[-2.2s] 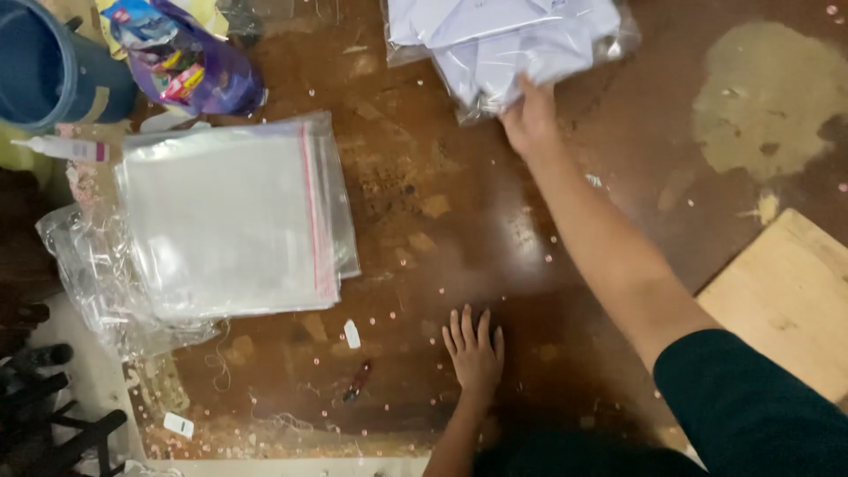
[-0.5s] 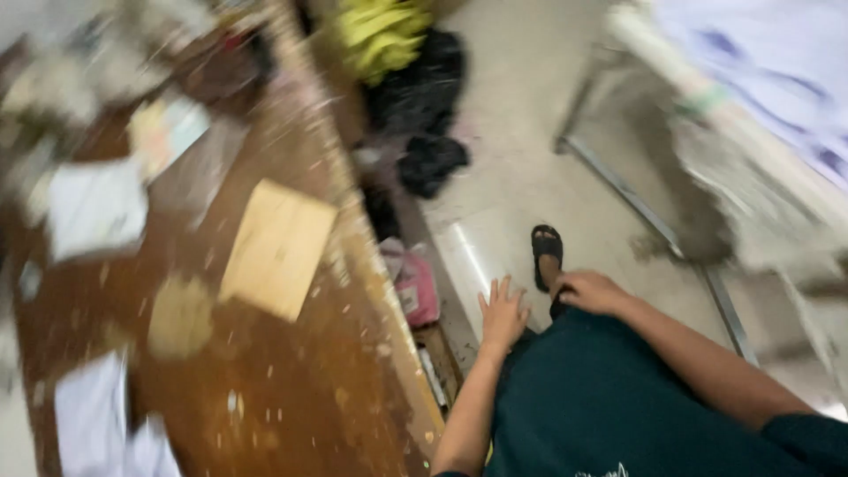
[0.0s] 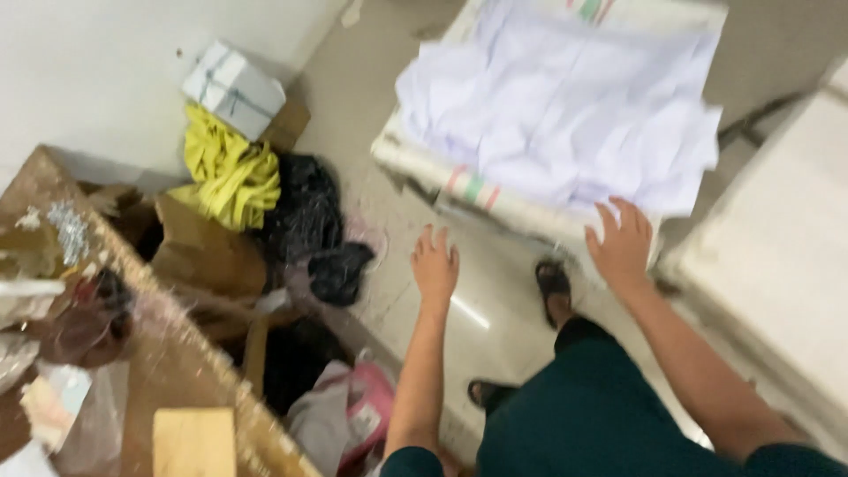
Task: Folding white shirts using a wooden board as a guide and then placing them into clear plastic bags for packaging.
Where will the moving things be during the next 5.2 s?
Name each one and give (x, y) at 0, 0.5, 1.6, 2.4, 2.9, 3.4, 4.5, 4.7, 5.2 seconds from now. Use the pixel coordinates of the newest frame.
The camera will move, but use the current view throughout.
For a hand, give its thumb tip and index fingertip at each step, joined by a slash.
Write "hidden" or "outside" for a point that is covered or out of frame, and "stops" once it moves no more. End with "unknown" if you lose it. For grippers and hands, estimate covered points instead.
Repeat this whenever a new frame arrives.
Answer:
white collared shirt: (563, 113) (564, 113) (365, 352) (254, 464) outside outside outside outside outside
left hand: (453, 249)/(444, 231) (459, 128)/(466, 113) outside outside outside outside outside outside outside
right hand: (589, 229)/(598, 206) (614, 166)/(607, 160) (312, 320)/(310, 321) outside outside outside outside outside outside

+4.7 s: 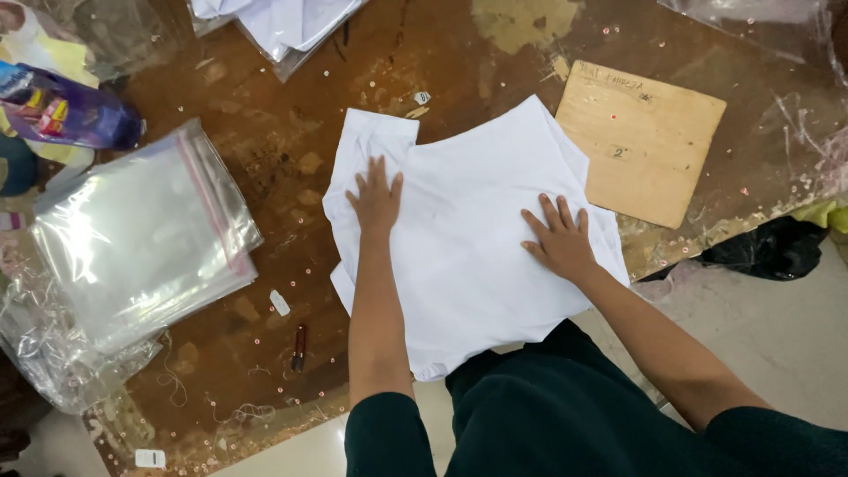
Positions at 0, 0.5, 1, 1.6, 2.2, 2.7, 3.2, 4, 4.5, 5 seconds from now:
white collared shirt: (466, 238) (477, 239) (485, 236) (477, 273) (481, 234) (481, 234) (499, 240) (495, 217) (483, 219) (488, 208)
wooden folding board: (640, 143) (640, 143) (644, 142) (541, 123) (409, 278) (409, 273) (356, 294) stops
left hand: (399, 175)/(381, 159) (443, 282)/(424, 262) (446, 315)/(426, 295) (401, 346)/(389, 329) (349, 352)/(338, 344) (351, 366)/(329, 353) (468, 396)/(445, 375) (407, 310)/(396, 301) (443, 349)/(432, 331) (425, 310)/(422, 306)
right hand: (523, 242)/(524, 214) (546, 240)/(548, 213) (683, 185)/(720, 212) (623, 166)/(627, 160) (464, 293)/(468, 282) (554, 318)/(557, 292) (621, 321)/(588, 315) (590, 271)/(593, 260) (605, 267)/(625, 253) (610, 224)/(623, 216)

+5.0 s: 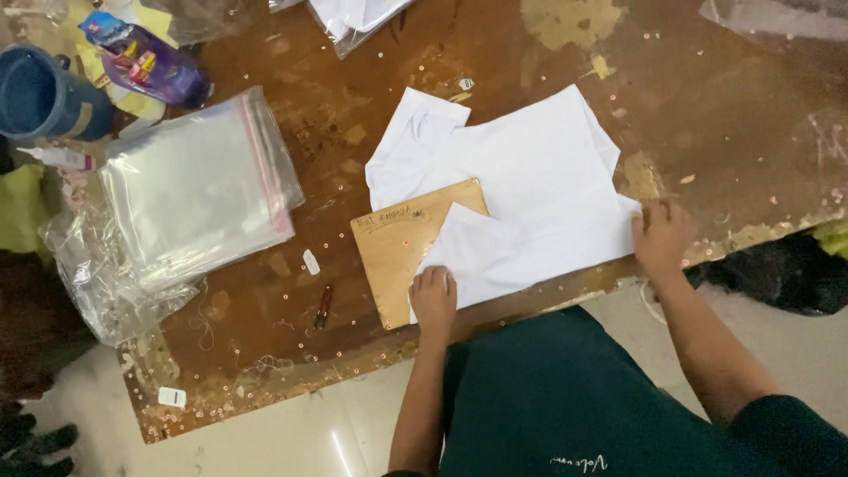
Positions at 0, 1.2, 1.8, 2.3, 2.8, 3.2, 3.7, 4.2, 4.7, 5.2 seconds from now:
white collared shirt: (517, 192) (510, 220) (511, 227) (508, 224) (514, 223) (508, 226) (502, 228) (453, 244) (436, 254) (427, 230)
wooden folding board: (404, 249) (404, 249) (404, 249) (404, 249) (404, 249) (404, 249) (404, 249) (404, 249) (404, 249) (363, 236)
left hand: (448, 276)/(445, 272) (409, 244)/(408, 239) (418, 229)/(412, 223) (437, 281)/(439, 273) (488, 261)/(479, 242) (626, 266)/(626, 243) (632, 244)/(628, 241) (457, 319)/(457, 312) (395, 331)/(402, 330) (380, 310)/(378, 319)
right hand: (634, 212)/(647, 205) (601, 178)/(600, 170) (474, 186)/(481, 178) (507, 244)/(496, 232) (600, 162)/(621, 137) (627, 148)/(627, 121) (589, 147)/(593, 137) (420, 196)/(420, 201) (376, 217)/(369, 210) (412, 190)/(412, 179)

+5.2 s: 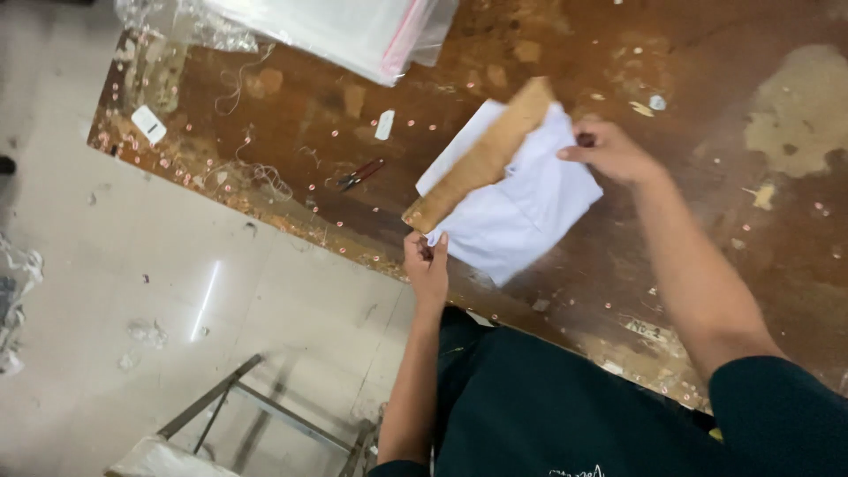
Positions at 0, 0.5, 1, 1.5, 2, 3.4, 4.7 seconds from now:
white collared shirt: (519, 199) (578, 215) (582, 218) (607, 220) (607, 221) (605, 240) (571, 236)
wooden folding board: (482, 156) (584, 286) (567, 294) (570, 286) (630, 371) (754, 290) (754, 290)
left hand: (444, 235)/(430, 240) (521, 287)/(531, 282) (523, 272)/(512, 255) (569, 207)/(574, 178) (580, 219)/(586, 188) (587, 280)/(585, 245) (475, 119)/(472, 120)
right hand: (561, 158)/(567, 148) (655, 233)/(647, 229) (653, 258)/(656, 247) (589, 295)/(581, 298) (690, 431)/(683, 431) (595, 246)/(591, 234) (572, 236)/(570, 248)

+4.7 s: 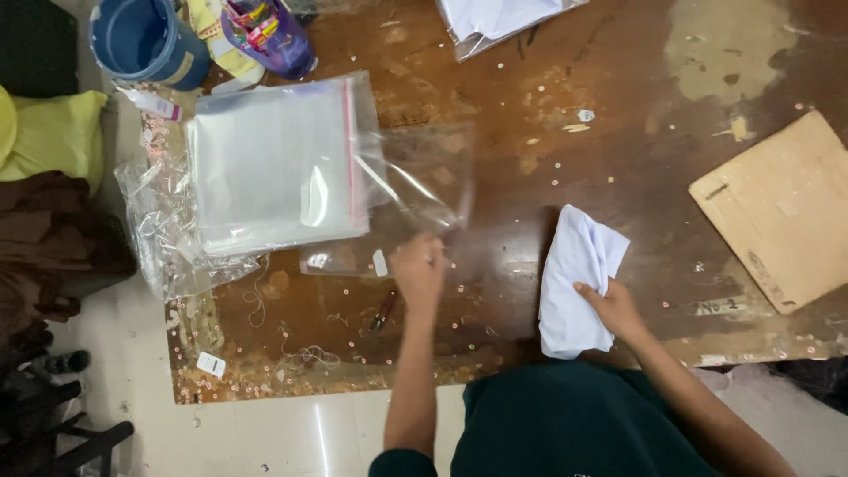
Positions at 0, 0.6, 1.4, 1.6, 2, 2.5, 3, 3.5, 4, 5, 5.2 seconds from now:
white collared shirt: (578, 281) (730, 320) (701, 340) (647, 291) (630, 249) (642, 262) (616, 265) (659, 247) (644, 254) (668, 250) (676, 254)
clear plastic bag: (395, 199) (529, 273) (600, 259) (624, 264) (662, 266) (621, 252) (601, 254) (643, 219) (630, 232) (652, 234) (659, 237)
left hand: (437, 244)/(435, 246) (600, 319)/(596, 298) (647, 319)/(669, 315) (692, 345)/(713, 333) (760, 398)/(774, 382) (644, 320)/(634, 296) (596, 304)/(557, 298) (709, 295)/(696, 262) (640, 317)/(651, 300) (628, 329)/(646, 305) (640, 324)/(658, 300)
right hand: (579, 282)/(585, 291) (715, 322)/(714, 316) (692, 351)/(679, 334) (660, 332)/(659, 324) (614, 277)/(624, 257) (598, 313)/(599, 275) (623, 299)/(619, 265) (642, 286)/(620, 278) (672, 310)/(665, 306) (678, 294)/(717, 263) (658, 314)/(678, 273)

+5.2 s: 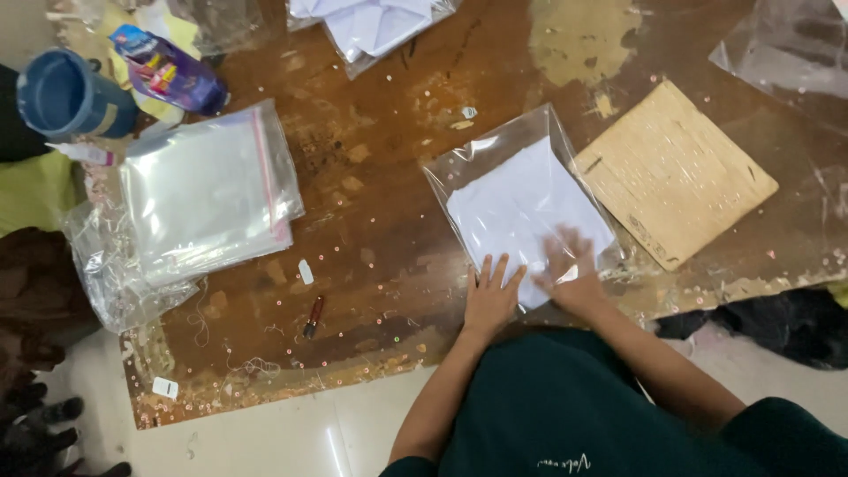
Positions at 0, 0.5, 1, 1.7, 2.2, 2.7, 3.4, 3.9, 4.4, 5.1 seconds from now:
white collared shirt: (527, 219) (509, 188) (509, 198) (509, 198) (509, 198) (509, 198) (509, 198) (508, 220) (510, 199) outside
clear plastic bag: (522, 207) (512, 196) (514, 201) (512, 202) (513, 202) (508, 208) (514, 211) (507, 215) (508, 196) outside
thin adhesive backing strip: hidden hidden hidden hidden (495, 296) (706, 262) hidden hidden hidden hidden
left hand: (515, 288)/(524, 264) (504, 292)/(514, 274) (494, 297)/(479, 288) (482, 288)/(492, 290) (484, 293)/(488, 294) (455, 290)/(466, 300) (473, 306)/(469, 302) (461, 275)/(453, 277) (491, 279)/(497, 254) (456, 179)/(445, 156)
right hand: (533, 277)/(547, 238) (495, 256)/(502, 222) (529, 290)/(534, 266) (493, 312)/(494, 308) (493, 314)/(495, 311) (788, 269)/(780, 259) (601, 281)/(595, 276) (598, 254)/(597, 251) (524, 275)/(508, 262) (410, 32)/outside

